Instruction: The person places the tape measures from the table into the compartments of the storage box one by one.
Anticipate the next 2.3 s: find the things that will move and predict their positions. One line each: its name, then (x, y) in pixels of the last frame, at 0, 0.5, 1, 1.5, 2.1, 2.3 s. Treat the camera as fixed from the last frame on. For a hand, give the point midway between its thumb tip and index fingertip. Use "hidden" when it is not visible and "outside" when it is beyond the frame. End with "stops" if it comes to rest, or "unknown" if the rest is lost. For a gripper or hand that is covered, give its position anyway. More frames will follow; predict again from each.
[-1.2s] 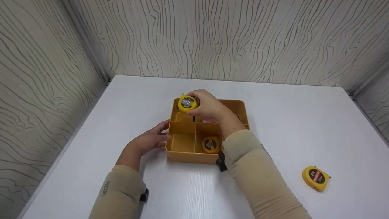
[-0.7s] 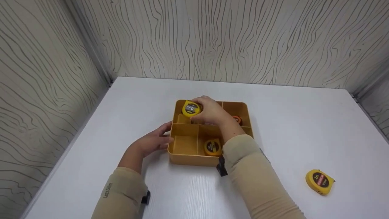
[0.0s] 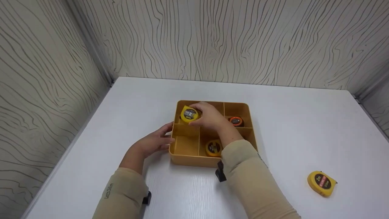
right hand: (194, 120) (196, 121) (196, 120) (200, 119) (206, 110) (215, 108)

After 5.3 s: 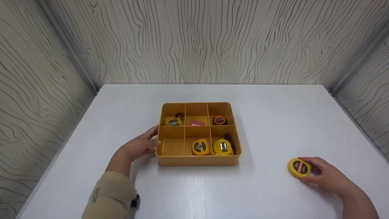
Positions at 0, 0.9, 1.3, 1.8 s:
yellow tape measure with red-striped 2m label: (299, 168) (293, 150) (274, 130) (243, 122)
right hand: (302, 174) (298, 156) (280, 138) (248, 129)

